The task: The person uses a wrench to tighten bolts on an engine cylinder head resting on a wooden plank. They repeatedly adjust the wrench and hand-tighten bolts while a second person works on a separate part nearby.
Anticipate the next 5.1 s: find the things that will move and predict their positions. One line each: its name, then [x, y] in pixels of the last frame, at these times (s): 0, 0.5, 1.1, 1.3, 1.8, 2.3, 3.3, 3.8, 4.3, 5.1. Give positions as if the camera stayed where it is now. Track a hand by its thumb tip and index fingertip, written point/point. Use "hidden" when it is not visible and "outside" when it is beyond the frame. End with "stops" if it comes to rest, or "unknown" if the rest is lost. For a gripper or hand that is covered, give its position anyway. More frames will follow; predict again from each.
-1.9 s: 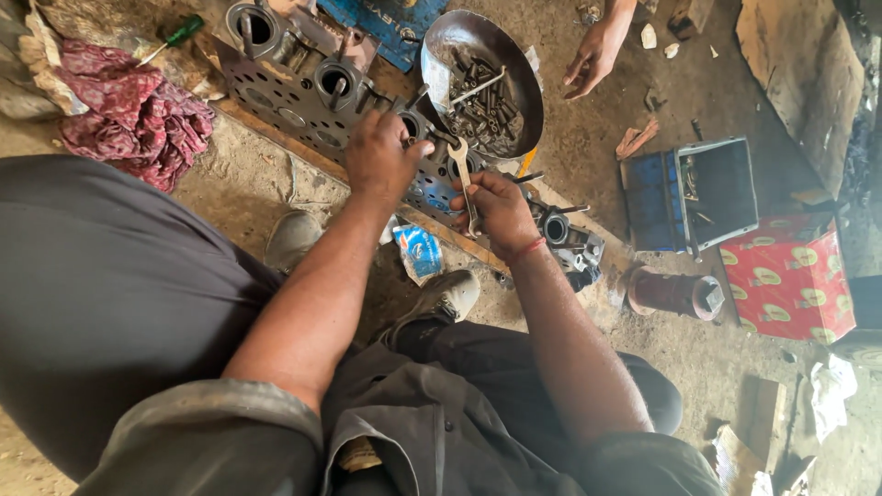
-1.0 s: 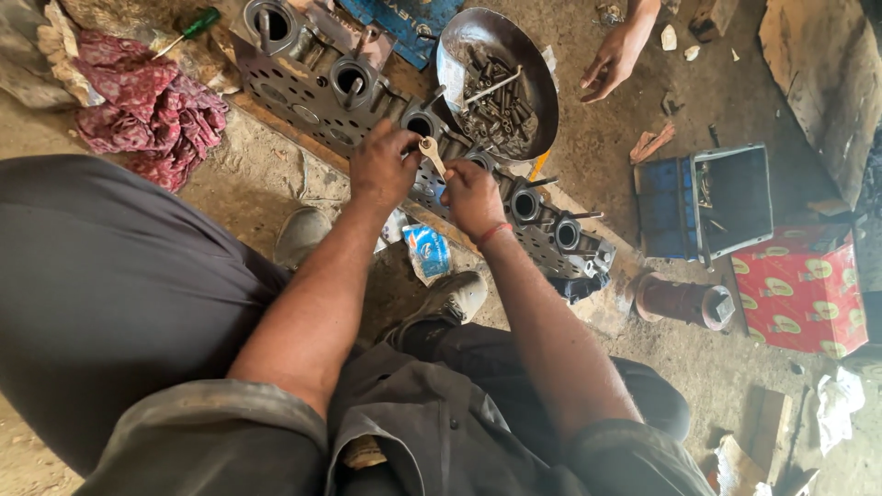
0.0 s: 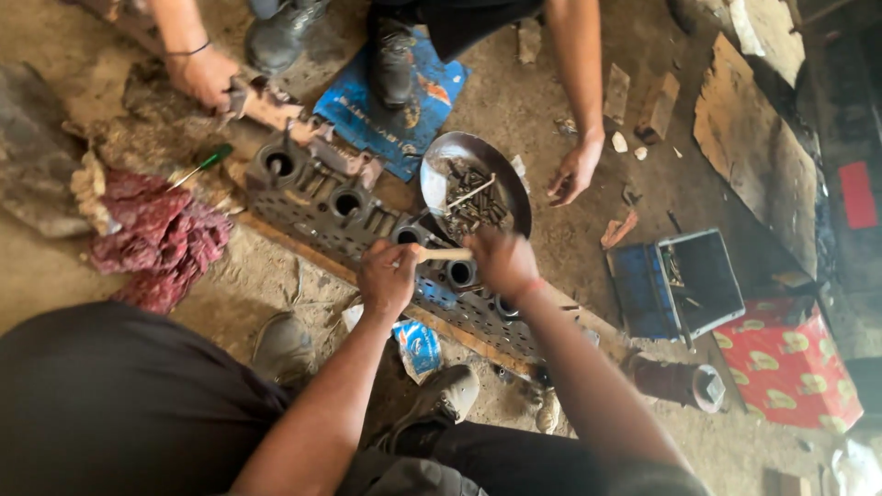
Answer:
steel combination wrench: [444, 254] [432, 268] [417, 287] [431, 286] [464, 284] [445, 311] [392, 289] [370, 289] [317, 306] [396, 282]
small steel nut: hidden hidden [408, 256] [408, 256] [408, 255] [399, 255] [383, 257] [400, 261] stops
left hand: [415, 247]/[414, 250] [409, 259]/[403, 248] [397, 263]/[413, 245] [402, 259]/[418, 247] [416, 262]/[412, 245] [406, 252]/[371, 238] [372, 248]/[375, 245] [375, 258]/[377, 249] [400, 225]/[403, 203] [370, 203]/[370, 189]
right hand: [464, 238]/[477, 245] [370, 226]/[373, 212] [412, 315]/[420, 282] [356, 278]/[365, 262] [469, 247]/[487, 245] [466, 304]/[463, 308] [404, 316]/[396, 306] [363, 294]/[352, 296] [318, 313]/[305, 320] [397, 293]/[392, 309]

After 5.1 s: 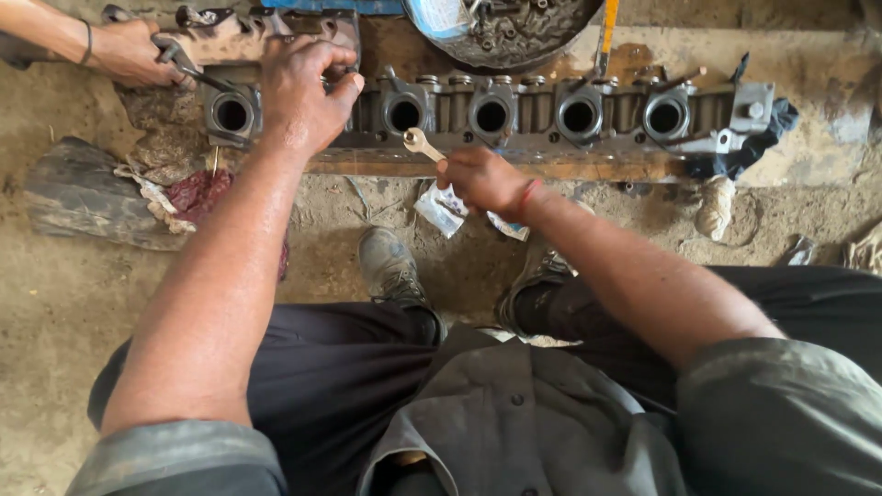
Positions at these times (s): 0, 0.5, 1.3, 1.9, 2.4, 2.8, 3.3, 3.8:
steel combination wrench: [434, 154] [409, 196] [488, 89] hidden hidden hidden hidden hidden
left hand: [357, 80]/[346, 63] [357, 86]/[349, 75] [410, 128]/[416, 107] [437, 125]/[396, 118] [427, 123]/[408, 117] [420, 127]/[410, 118] [432, 128]/[418, 109] [427, 133]/[413, 122]
right hand: [440, 168]/[447, 184] [358, 220]/[369, 230] [503, 126]/[496, 112] [407, 102]/[428, 92] [420, 122]/[411, 119] [400, 114]/[424, 103] [428, 96]/[415, 89] [644, 69]/[639, 48]

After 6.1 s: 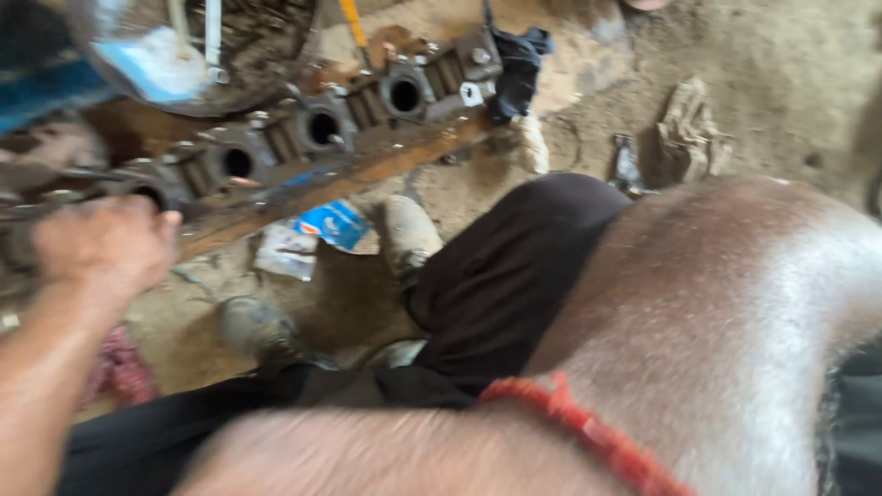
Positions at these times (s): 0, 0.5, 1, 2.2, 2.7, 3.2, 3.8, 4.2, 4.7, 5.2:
steel combination wrench: [179, 21] [179, 21] [179, 21] hidden hidden [233, 242] [191, 261] [222, 171] [260, 63] [278, 58]
left hand: [166, 221]/[129, 229] [168, 219]/[137, 223] [167, 220]/[145, 229] [180, 230]/[188, 224] [130, 194]/[144, 198] [157, 195]/[169, 187] [195, 189]/[203, 180] [219, 171]/[224, 161] [191, 147]/[211, 160] [206, 125]/[209, 151]

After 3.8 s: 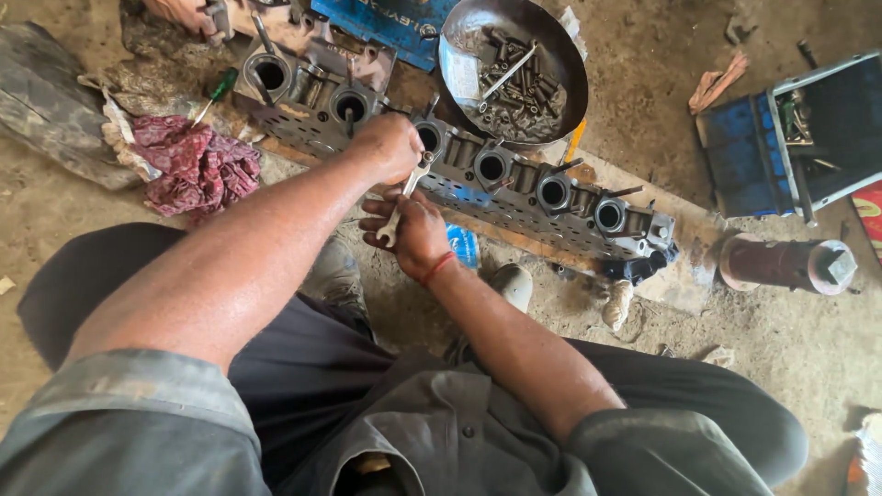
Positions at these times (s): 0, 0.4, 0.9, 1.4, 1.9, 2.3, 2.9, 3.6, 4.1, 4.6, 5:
steel combination wrench: [404, 200] [460, 166] [520, 129] [526, 134] hidden hidden hidden [605, 198] [645, 190] [661, 192] [661, 183]
left hand: [415, 156]/[423, 155] [442, 160]/[448, 157] [460, 140]/[451, 153] [474, 135]/[454, 147] [460, 143]/[449, 145] [464, 149]/[450, 140] [459, 158]/[432, 137] [465, 160]/[469, 114] [458, 170]/[448, 129] [447, 167]/[437, 147] [441, 157]/[428, 148]
right hand: [403, 196]/[388, 192] [406, 212]/[406, 203] [523, 143]/[513, 148] [529, 152]/[523, 157] [578, 174]/[568, 176] unknown

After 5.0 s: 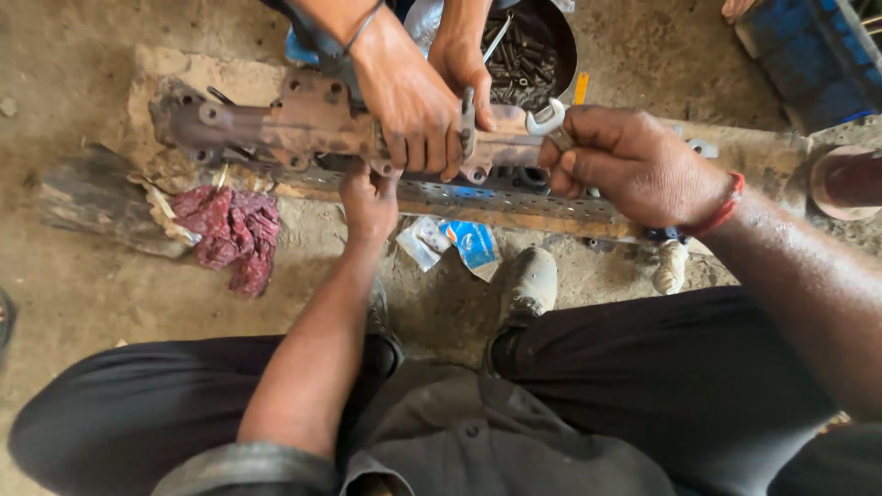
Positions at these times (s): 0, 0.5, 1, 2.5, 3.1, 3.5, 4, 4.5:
steel combination wrench: [560, 138] [577, 147] [572, 147] [595, 116] [587, 117] [589, 121] [591, 115] [595, 118]
small steel nut: hidden [394, 167] [394, 170] hidden hidden hidden hidden [374, 177]
left hand: [399, 163]/[385, 158] [411, 170]/[396, 158] [414, 176]/[391, 155] [401, 164]/[385, 154] [397, 167]/[384, 161] [401, 154]/[380, 152] [395, 169]/[382, 167] [392, 174]/[373, 181]
right hand: [567, 164]/[546, 167] [585, 172]/[558, 172] [579, 167]/[555, 168] [603, 141]/[574, 142] [594, 140]/[566, 138] [597, 140]/[567, 140] [597, 136]/[568, 138] [601, 138]/[575, 140]

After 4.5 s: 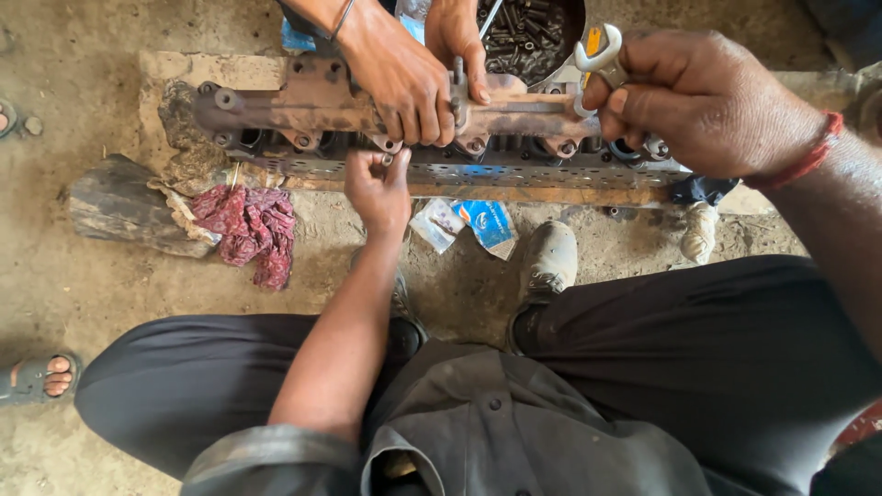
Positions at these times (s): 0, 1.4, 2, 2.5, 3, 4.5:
steel combination wrench: [613, 74] outside outside [632, 21] [562, 57] [534, 41]
small steel nut: [386, 160] [484, 302] [490, 287] [484, 273] [477, 259] hidden
left hand: [404, 155]/[385, 164] [488, 322]/[485, 299] [481, 293]/[496, 285] [485, 285]/[480, 274] [476, 263]/[467, 257] [450, 209]/[444, 202]
right hand: [621, 95]/[593, 100] outside outside [624, 51]/[626, 23] [571, 45]/[554, 37] [494, 87]/[487, 82]

